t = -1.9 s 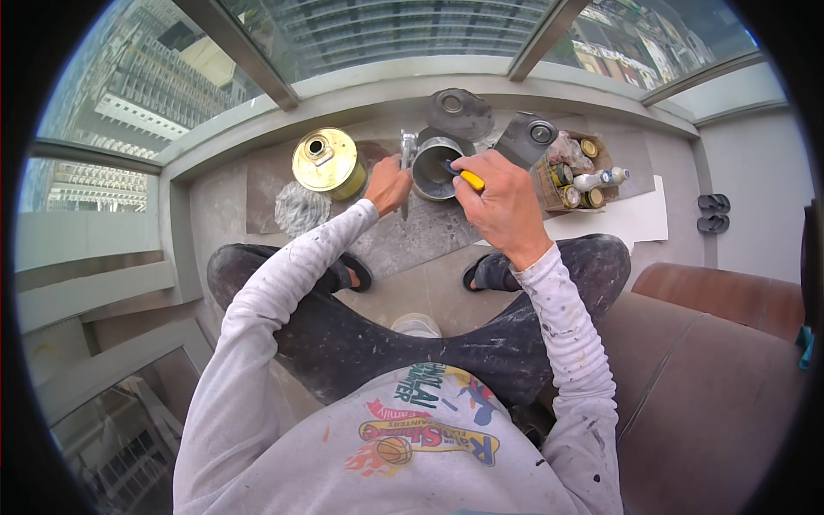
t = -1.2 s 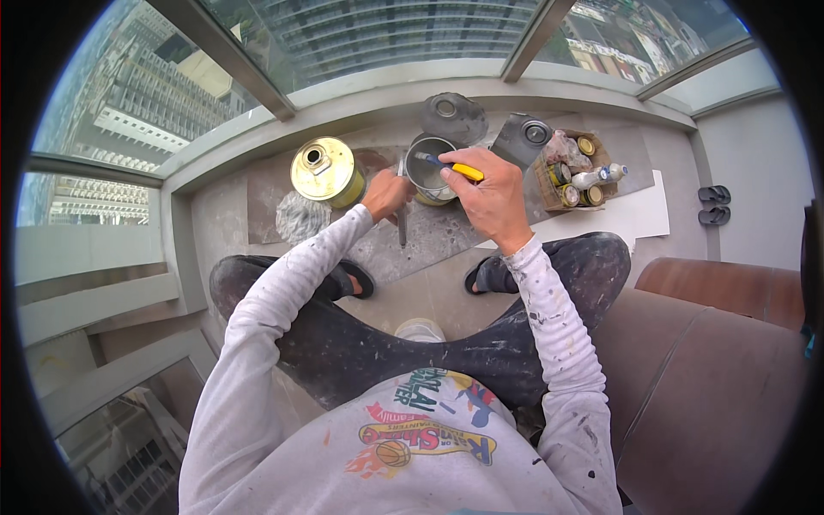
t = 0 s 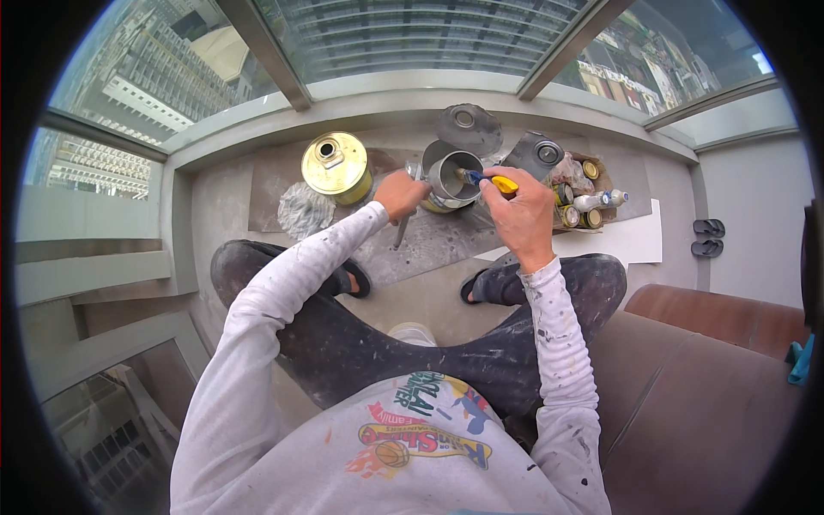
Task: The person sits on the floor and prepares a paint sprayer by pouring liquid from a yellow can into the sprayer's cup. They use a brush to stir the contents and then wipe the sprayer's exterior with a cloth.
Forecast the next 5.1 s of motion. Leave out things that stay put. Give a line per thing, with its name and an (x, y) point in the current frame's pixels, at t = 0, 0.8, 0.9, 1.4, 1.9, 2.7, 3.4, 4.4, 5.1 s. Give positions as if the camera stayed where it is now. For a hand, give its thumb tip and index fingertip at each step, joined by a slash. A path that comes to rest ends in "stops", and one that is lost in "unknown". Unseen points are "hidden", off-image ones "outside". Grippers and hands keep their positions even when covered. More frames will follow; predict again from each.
silver spray gun with metal cup: (435, 180) (440, 178) (441, 176) (441, 174) (442, 179) (449, 187) (448, 190) (405, 144) (418, 140)
paintbrush with yellow and blue handle: (482, 178) (490, 185) (489, 185) (490, 181) (481, 200) (503, 173) (512, 159) (541, 152) (540, 150)
left hand: (424, 190)/(416, 198) (423, 181)/(405, 185) (423, 179)/(406, 184) (423, 178)/(407, 181) (425, 183)/(408, 187) (429, 191)/(411, 185) (427, 192)/(412, 190) (399, 159)/(371, 153) (407, 154)/(387, 130)
right hand: (486, 185)/(489, 173) (493, 183)/(502, 182) (488, 188)/(497, 186) (495, 188)/(499, 178) (484, 198)/(488, 191) (520, 155)/(521, 162) (528, 147)/(527, 152) (557, 148)/(551, 151) (555, 145)/(550, 148)

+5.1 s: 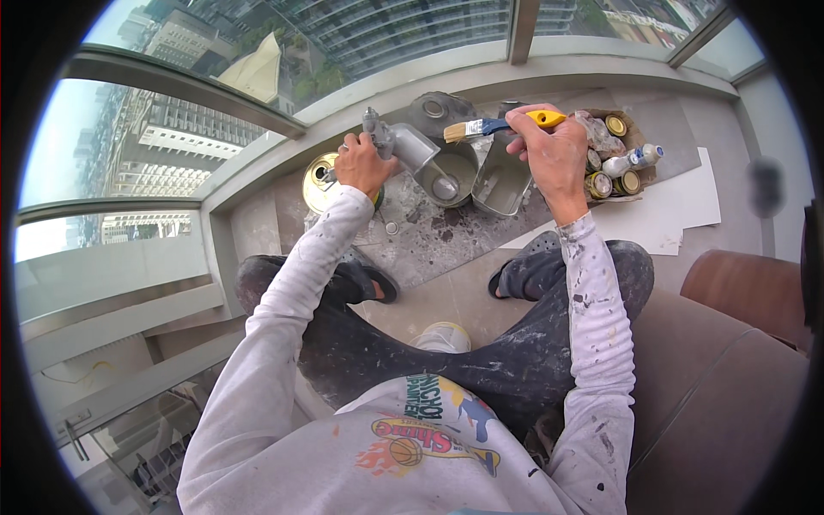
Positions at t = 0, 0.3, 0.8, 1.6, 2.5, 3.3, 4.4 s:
silver spray gun with metal cup: (400, 142) (397, 145) (412, 157) (437, 166) (423, 154) stops
paintbrush with yellow and blue handle: (498, 125) (504, 121) (508, 109) (461, 144) (470, 126) (458, 153) (460, 132)
left hand: (392, 160)/(366, 141) (388, 158)/(369, 158) (397, 168)/(401, 177) (433, 171)/(425, 191) (400, 190)/(401, 187) (398, 193)/(400, 193) (401, 193)/(401, 195)
right hand: (514, 114)/(514, 119) (521, 110)/(518, 115) (535, 101)/(530, 101) (472, 135)/(476, 133) (501, 123)/(496, 116) (483, 153)/(478, 141) (482, 145)/(479, 131)

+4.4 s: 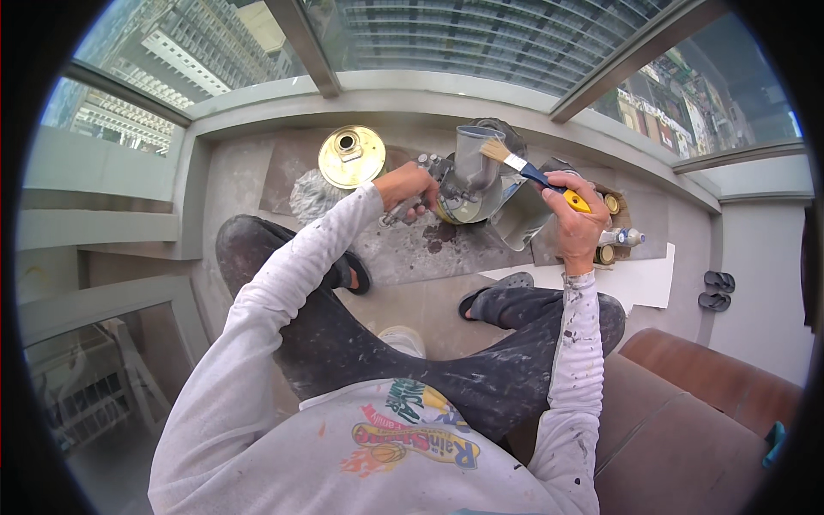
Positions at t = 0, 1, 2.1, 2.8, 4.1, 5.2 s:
paintbrush with yellow and blue handle: (532, 173) (529, 171) (566, 180) (555, 187) (507, 184) (530, 190)
right hand: (545, 191)/(548, 180) (544, 183)/(539, 177) (589, 186)/(585, 182) (578, 190)/(574, 185) (518, 197)/(522, 189) (555, 188)/(550, 185)

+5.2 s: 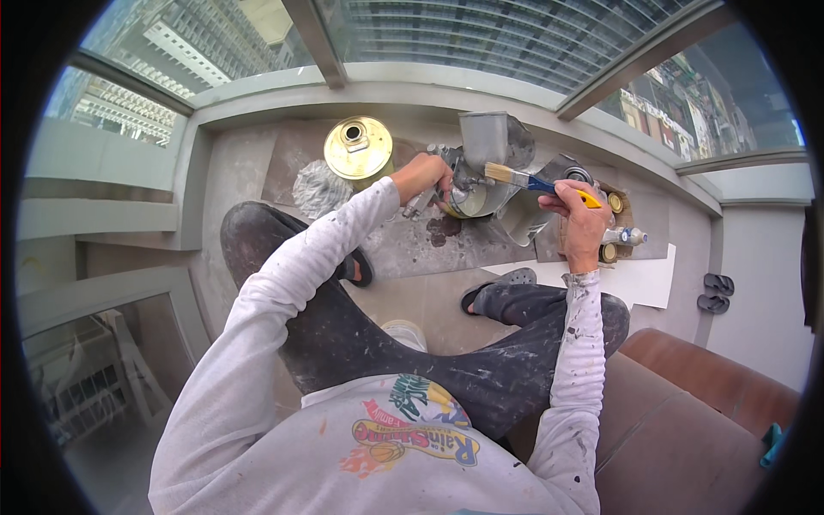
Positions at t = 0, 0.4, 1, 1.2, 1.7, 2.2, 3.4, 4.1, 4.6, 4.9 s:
silver spray gun with metal cup: (478, 157) (488, 174) (485, 169) (485, 171) (476, 169) (473, 167) (470, 137) (483, 149) stops
paintbrush with yellow and blue handle: (539, 185) (566, 167) (569, 174) (537, 170) (550, 164) (525, 171) (567, 194) (562, 152) (551, 173) (516, 175)
left hand: (444, 183)/(448, 191) (440, 197)/(448, 204) (439, 193)/(444, 200) (448, 194)/(445, 205) (444, 187)/(441, 202) (445, 191)/(442, 203) (447, 165)/(434, 149) (451, 175)/(442, 150) (451, 179)/(445, 152) (452, 182)/(446, 158)
right hand: (565, 185)/(559, 181) (591, 181)/(583, 174) (593, 192)/(586, 182) (559, 191)/(562, 177) (556, 186)/(561, 176) (532, 195)/(537, 183) (578, 212)/(582, 200) (578, 158)/(576, 154) (577, 177)/(573, 172) (542, 174)/(540, 169)

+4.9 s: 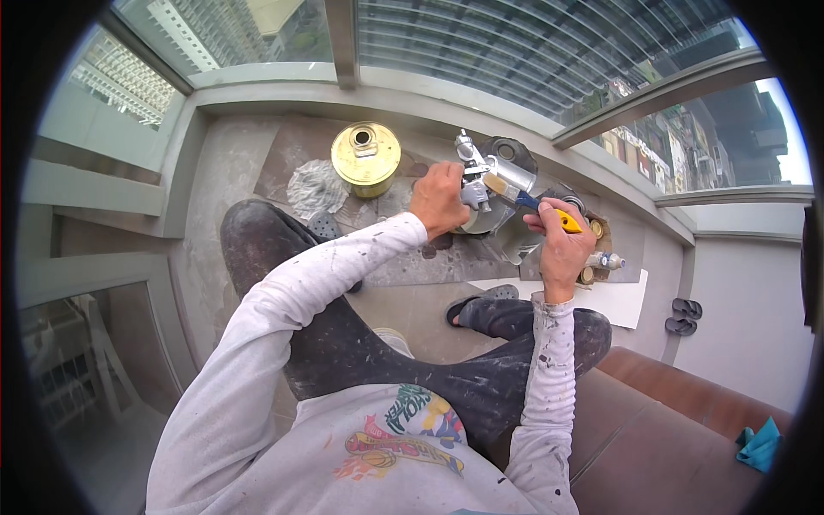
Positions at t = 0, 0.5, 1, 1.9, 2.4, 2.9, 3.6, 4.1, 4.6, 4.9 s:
silver spray gun with metal cup: (491, 174) (488, 180) (476, 166) (476, 152) (483, 147) (511, 183) (540, 196) (524, 198) stops
paintbrush with yellow and blue handle: (528, 202) (534, 202) (523, 224) (459, 218) (460, 216) (467, 215) (476, 212) stops
left hand: (462, 200)/(459, 176) (458, 200)/(455, 177) (445, 178)/(431, 178) (436, 180)/(438, 184) (447, 180)/(453, 187) (474, 212)/(479, 207) (399, 126)/(395, 127) (363, 174)/(361, 164) (362, 159)/(363, 148) (373, 180)/(375, 150)
right hand: (554, 204)/(551, 199) (551, 210)/(550, 205) (546, 221)/(536, 223) (475, 212)/(473, 212) (477, 193)/(474, 196) (474, 216)/(476, 199) (528, 237)/(511, 218) (504, 218)/(501, 235) (505, 222)/(502, 224) (502, 224)/(501, 226)

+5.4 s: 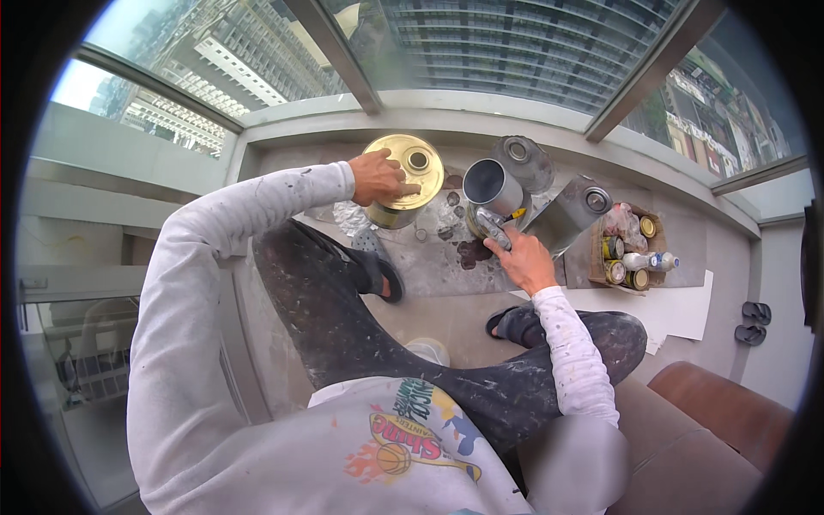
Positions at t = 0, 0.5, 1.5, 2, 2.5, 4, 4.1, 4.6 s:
silver spray gun with metal cup: (496, 209) (502, 203) (508, 201) (533, 196) (549, 203) (515, 210) (512, 208) (506, 211)
paintbrush with yellow and blue handle: (514, 215) (514, 215) (514, 215) (514, 215) (514, 215) (500, 147) (496, 167) (491, 169)
yellow can with gold spouted top: (399, 179) (411, 202) (422, 186) (399, 176) (394, 162) stops
left hand: (378, 195)/(417, 188) (393, 199)/(415, 207) (395, 184)/(431, 179) (408, 193)/(414, 168) (492, 197)/(495, 195) (498, 162)/(502, 145) (494, 173)/(501, 159) (492, 178)/(492, 164)
right hand: (489, 241)/(505, 235) (499, 249)/(515, 228) (492, 228)/(504, 233) (513, 217)/(520, 235) (526, 225)/(533, 245) (498, 239)/(505, 239) (494, 241)/(502, 239) (493, 241)/(508, 227)

